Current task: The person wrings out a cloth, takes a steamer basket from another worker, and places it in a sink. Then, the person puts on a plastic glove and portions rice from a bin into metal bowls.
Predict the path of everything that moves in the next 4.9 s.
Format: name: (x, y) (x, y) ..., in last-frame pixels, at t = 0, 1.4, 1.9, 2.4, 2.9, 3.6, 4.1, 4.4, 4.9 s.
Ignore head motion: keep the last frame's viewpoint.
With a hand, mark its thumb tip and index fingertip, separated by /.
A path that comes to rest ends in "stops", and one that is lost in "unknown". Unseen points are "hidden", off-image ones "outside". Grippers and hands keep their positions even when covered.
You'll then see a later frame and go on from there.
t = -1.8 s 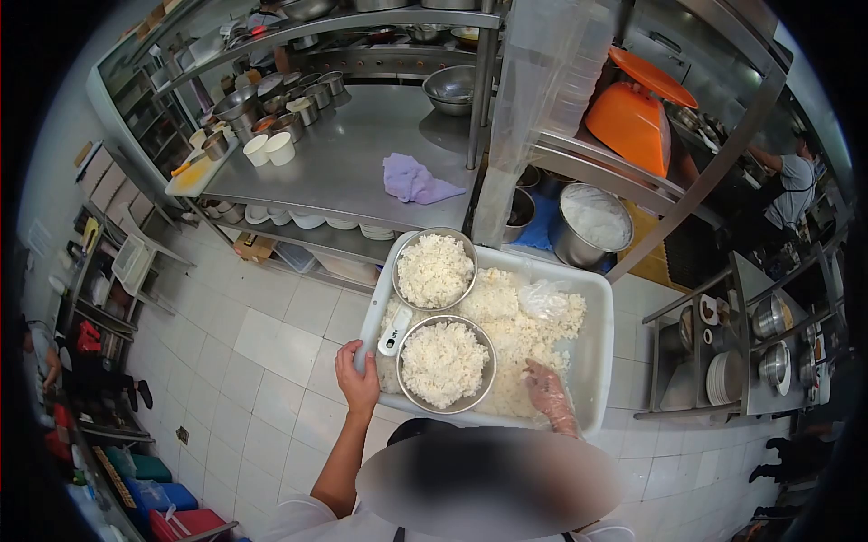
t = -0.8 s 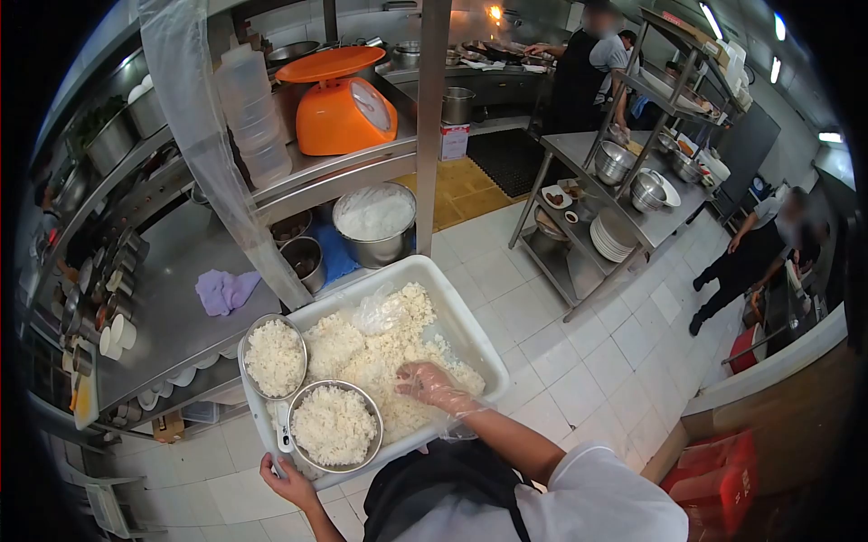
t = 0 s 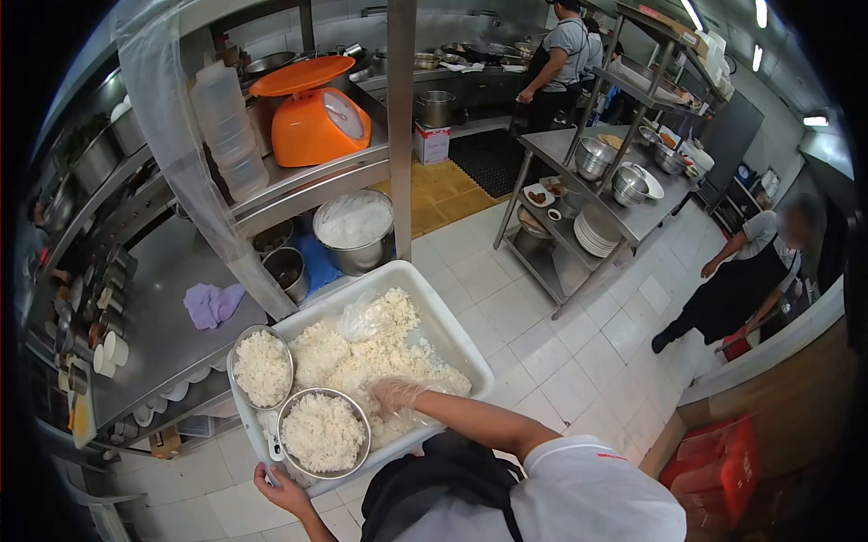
left hand: (274, 466)/(263, 463) (275, 466)/(264, 463) (271, 467)/(263, 464) (270, 478)/(258, 481) (343, 513)/(329, 525) (415, 419)/(401, 413) (417, 405)/(408, 399) stops
right hand: (384, 409)/(383, 397) (386, 429)/(379, 407) (381, 373)/(370, 360) (401, 365)/(377, 370) (409, 411)/(375, 394) (430, 409)/(400, 394) (412, 385)/(390, 379) (418, 378)/(388, 371) (415, 366)/(405, 360)

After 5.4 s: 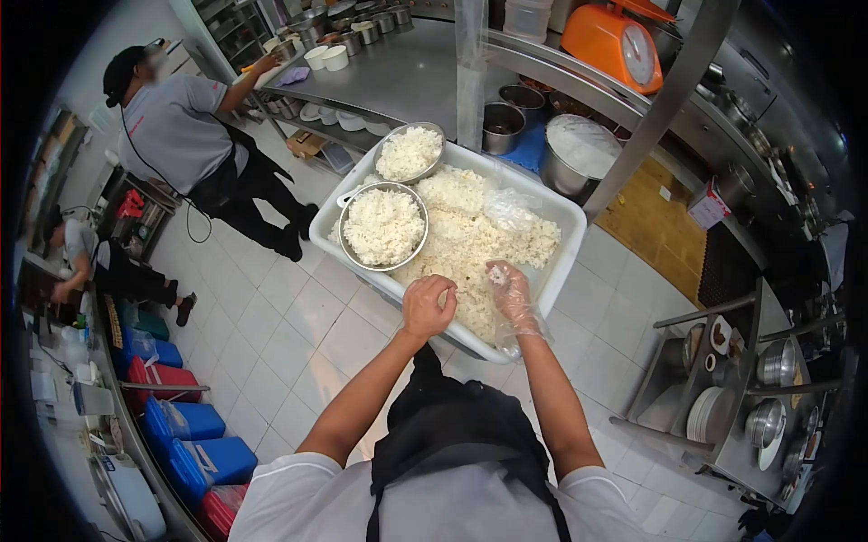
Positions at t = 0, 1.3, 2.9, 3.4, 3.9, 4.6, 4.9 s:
left hand: (454, 287)/(454, 285) (455, 287)/(453, 288) (452, 288)/(452, 288) (453, 288)/(453, 288) (453, 288)/(452, 289) (452, 291)/(448, 294) (454, 300)/(448, 302)
right hand: (495, 274)/(493, 264) (491, 275)/(492, 261) (500, 271)/(495, 262) (501, 277)/(496, 261) (494, 282)/(491, 268) (478, 267)/(486, 247) (456, 232)/(464, 204)

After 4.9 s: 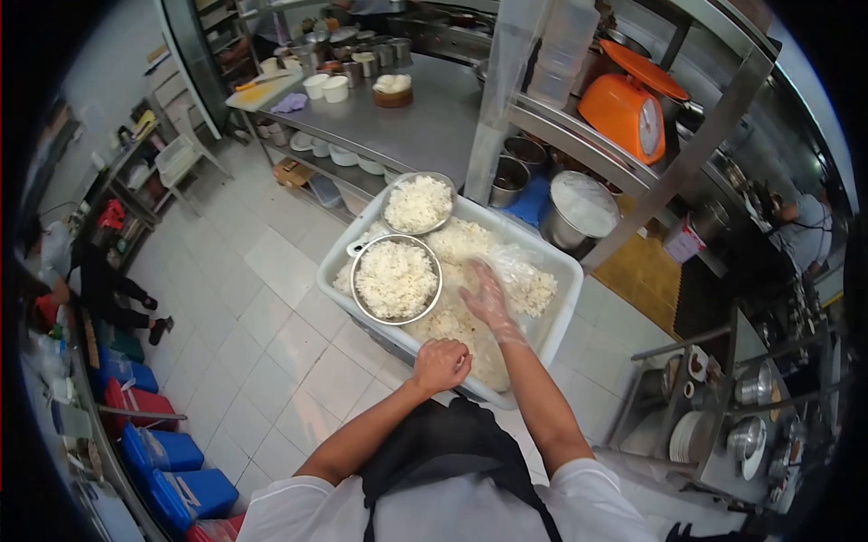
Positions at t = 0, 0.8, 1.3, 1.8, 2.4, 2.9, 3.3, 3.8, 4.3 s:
left hand: (470, 354)/(464, 356) (470, 361)/(463, 358) (472, 349)/(470, 348) (475, 337)/(473, 337) (476, 338)/(474, 335) (482, 341)/(478, 340) stops
right hand: (466, 287)/(475, 260) (436, 284)/(441, 258) (458, 324)/(461, 304) (509, 309)/(525, 299) (472, 341)/(484, 311) (486, 325)/(497, 310) (495, 317)/(511, 303) (505, 322)/(509, 304) (508, 317)/(512, 306)

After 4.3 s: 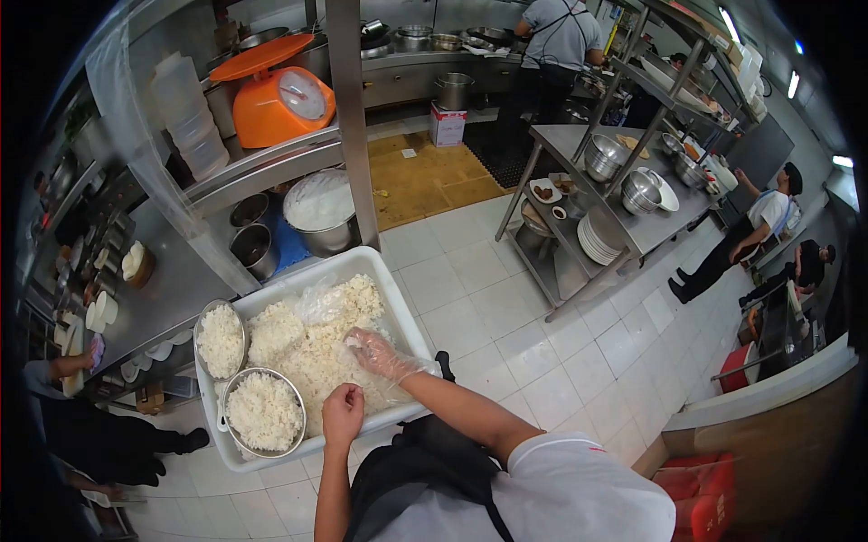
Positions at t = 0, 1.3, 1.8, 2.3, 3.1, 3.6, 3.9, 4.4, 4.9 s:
right hand: (357, 348)/(350, 338) (341, 348)/(348, 339) (345, 346)/(334, 335) (346, 346)/(335, 333) (346, 362)/(357, 327) (348, 338)/(351, 320) (364, 354)/(353, 344) (355, 356)/(359, 345) (347, 359)/(356, 349)

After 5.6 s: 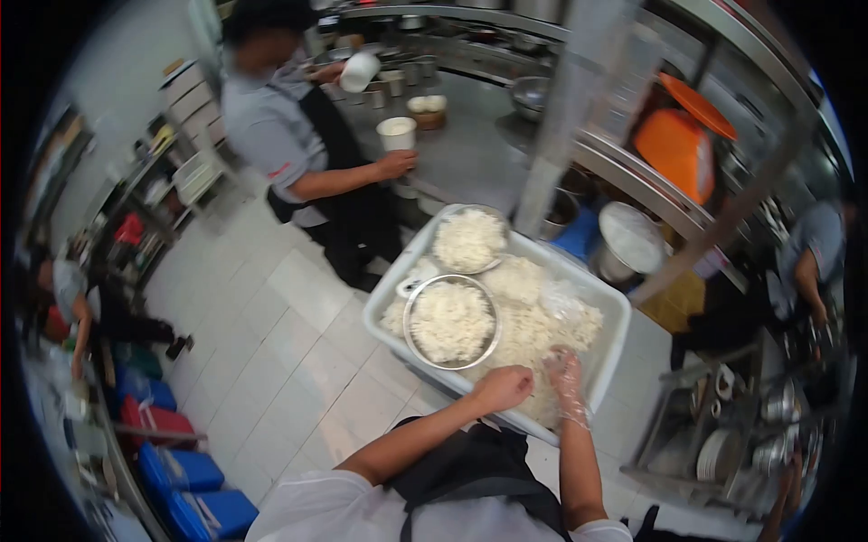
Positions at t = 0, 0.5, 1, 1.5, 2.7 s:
right hand: (549, 357)/(557, 347) (540, 371)/(550, 345) (530, 378)/(537, 349) (528, 371)/(536, 347) (541, 357)/(543, 344)

